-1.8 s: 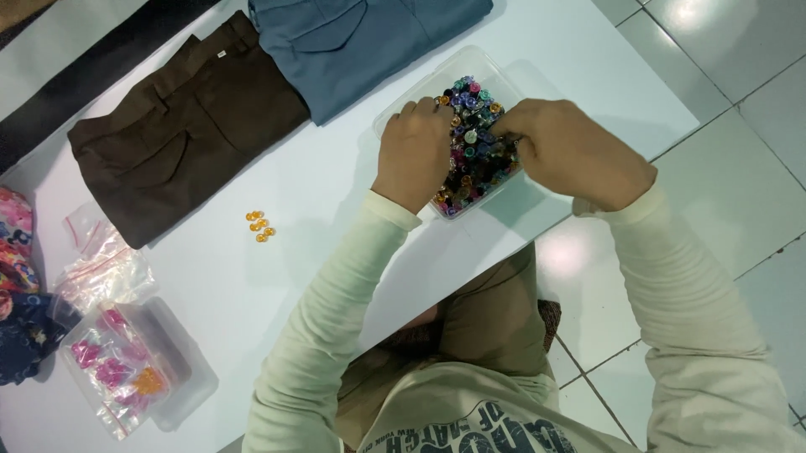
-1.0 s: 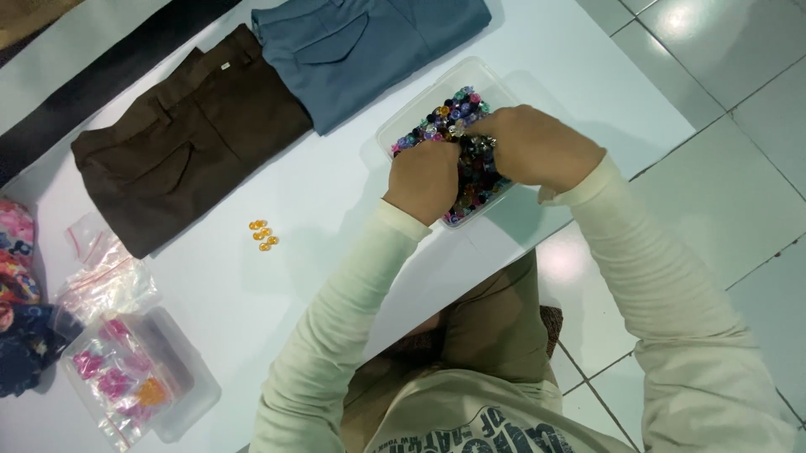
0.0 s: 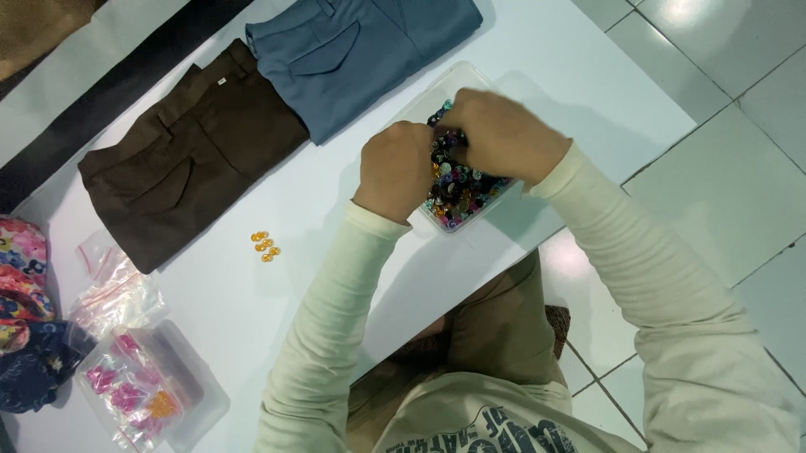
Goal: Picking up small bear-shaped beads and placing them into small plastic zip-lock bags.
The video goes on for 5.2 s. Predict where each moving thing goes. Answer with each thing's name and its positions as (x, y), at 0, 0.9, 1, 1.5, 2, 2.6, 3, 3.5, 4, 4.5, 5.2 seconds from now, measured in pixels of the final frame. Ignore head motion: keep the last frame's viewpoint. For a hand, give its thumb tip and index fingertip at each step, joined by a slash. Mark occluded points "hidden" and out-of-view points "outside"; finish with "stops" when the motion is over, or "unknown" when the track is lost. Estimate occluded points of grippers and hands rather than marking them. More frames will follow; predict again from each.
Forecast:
orange bead: hidden hidden hidden hidden hidden hidden (395, 185) (265, 276) stops
orange bead: hidden hidden hidden hidden hidden hidden hidden (288, 259) (268, 265) stops
left hand: (405, 161)/(421, 161) (438, 130)/(449, 118) (433, 127)/(443, 119) (437, 160)/(433, 172) (436, 152)/(439, 162) (437, 152)/(441, 137) (393, 193)/(395, 178) (265, 285)/(256, 274) (264, 284)/(255, 277) (254, 285)/(251, 282) (248, 285)/(239, 269)
right hand: (457, 150)/(438, 143) (450, 117)/(438, 77) (446, 117)/(434, 84) (482, 144)/(485, 150) (487, 153)/(473, 148) (448, 143)/(447, 121) (393, 162)/(398, 152) (280, 270)/(269, 263) (260, 276)/(252, 272) (255, 276)/(254, 273) (260, 266)/(250, 259)

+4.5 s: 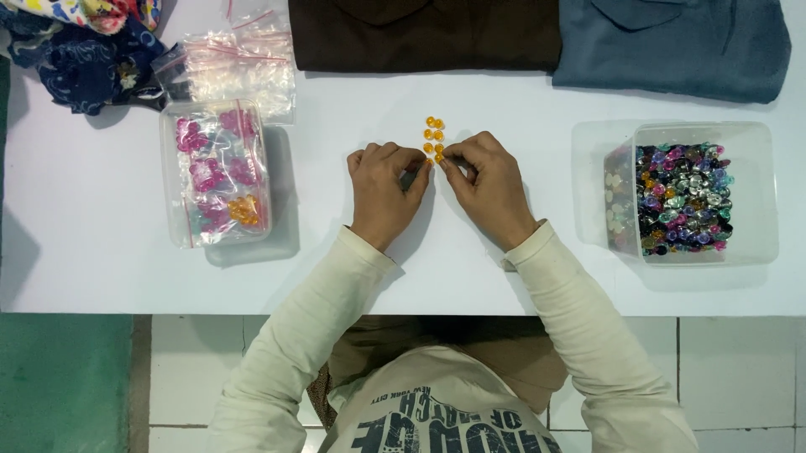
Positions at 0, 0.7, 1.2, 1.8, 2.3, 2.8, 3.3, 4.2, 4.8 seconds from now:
small clear zip-lock bag: hidden hidden hidden hidden hidden hidden (275, 84) (439, 83) (428, 53)
left hand: (425, 167)/(422, 162) (413, 162)/(417, 140) (414, 151)/(421, 122) (402, 169)/(408, 137) (401, 159)/(415, 131) (403, 163)/(418, 137) (322, 120)/(290, 87) (429, 115)/(445, 108) (447, 85)/(447, 70)
right hand: (446, 162)/(443, 157) (456, 157)/(448, 142) (458, 147)/(446, 128) (471, 153)/(460, 134) (471, 156)/(455, 137) (469, 157)/(457, 139) (478, 153)/(478, 132) (503, 109)/(473, 116) (449, 88)/(443, 69)

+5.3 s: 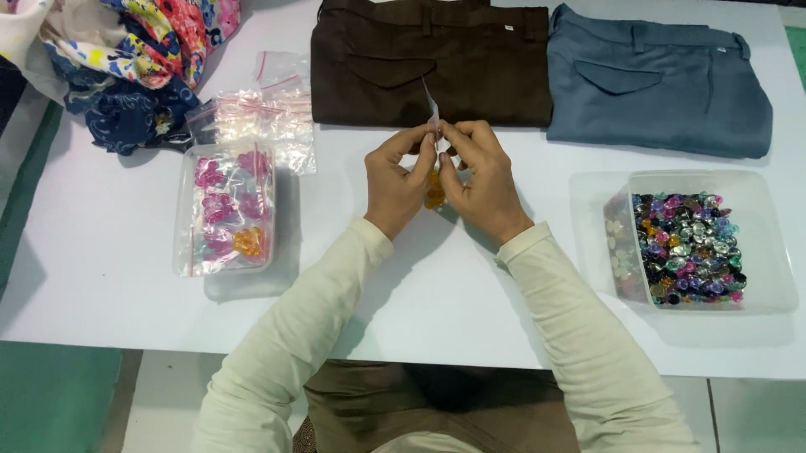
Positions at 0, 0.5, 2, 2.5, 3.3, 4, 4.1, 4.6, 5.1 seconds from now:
small clear zip-lock bag: (432, 111) (432, 115) (452, 117) (439, 127) (444, 160) (431, 152) (428, 152) (406, 148) (404, 145)
left hand: (431, 136)/(439, 124) (445, 143)/(447, 143) (438, 144)/(443, 133) (443, 154)/(444, 151) (461, 175)/(461, 135) (454, 172)/(449, 130) (452, 172)/(449, 133) (426, 165)/(417, 127) (428, 162)/(418, 121)
right hand: (446, 155)/(439, 121) (439, 160)/(447, 121) (455, 149)/(452, 154) (459, 148)/(448, 138) (455, 146)/(454, 148) (472, 167)/(450, 147) (465, 171)/(443, 164) (463, 178)/(428, 156) (443, 178)/(436, 178)

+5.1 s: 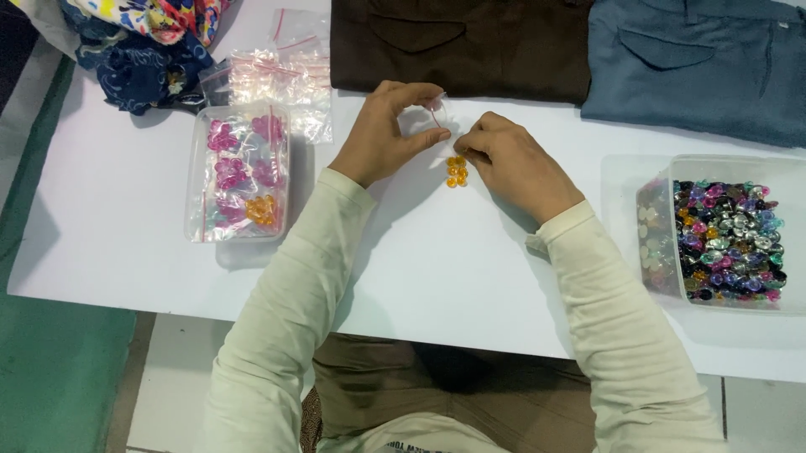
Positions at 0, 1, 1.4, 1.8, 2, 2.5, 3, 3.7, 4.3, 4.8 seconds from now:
small clear zip-lock bag: (426, 117) (426, 90) (433, 101) (443, 114) (457, 120) (429, 82) (442, 112) (437, 94) (433, 104) (465, 134)
pair of orange beads: (456, 161) (456, 161) (460, 161) (474, 137) (489, 108) hidden hidden hidden hidden hidden
pair of orange beads: (457, 171) (457, 171) (457, 171) (457, 171) (457, 171) (457, 171) (457, 171) (457, 171) (456, 169) (488, 126)
left hand: (451, 136)/(443, 91) (450, 102)/(438, 63) (458, 119)/(449, 75) (463, 130)/(457, 85) (477, 140)/(473, 95) (452, 92)/(440, 59) (465, 125)/(457, 82) (453, 98)/(441, 64) (459, 118)/(445, 72) (490, 148)/(485, 100)
right hand: (465, 154)/(457, 154) (481, 164)/(440, 150) (467, 166)/(451, 160) (481, 147)/(475, 137) (491, 109)/(486, 98) (456, 191)/(458, 159) (472, 182)/(467, 168) (489, 141)/(486, 128) (465, 170)/(457, 166) (494, 116)/(483, 108)

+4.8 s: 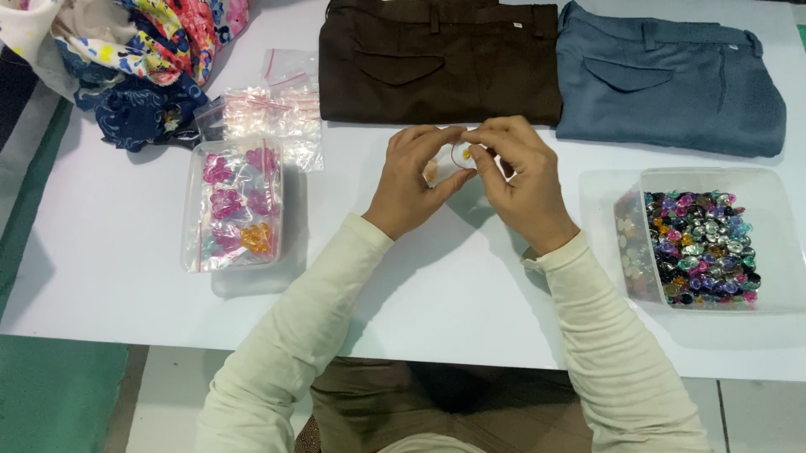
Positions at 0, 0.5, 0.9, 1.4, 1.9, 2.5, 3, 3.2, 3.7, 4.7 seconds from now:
small clear zip-lock bag: (448, 160) (467, 181) (462, 182) (451, 181) (452, 178) (465, 180) (456, 171) (452, 164) (435, 181) (227, 200)
left hand: (473, 172)/(465, 129) (470, 169)/(470, 152) (432, 171)/(434, 169) (427, 169)/(423, 168) (425, 168)/(423, 168) (446, 166)/(447, 162) (436, 153)/(436, 152) (427, 149)/(427, 160) (407, 176)/(409, 173) (203, 205)/(184, 199)
right hand: (473, 144)/(463, 137) (473, 160)/(470, 158) (482, 165)/(480, 150) (461, 195)/(459, 190) (473, 189)/(467, 183) (467, 170)/(465, 156) (471, 178)/(469, 168) (468, 178)/(471, 149) (451, 180)/(456, 159) (238, 200)/(236, 185)

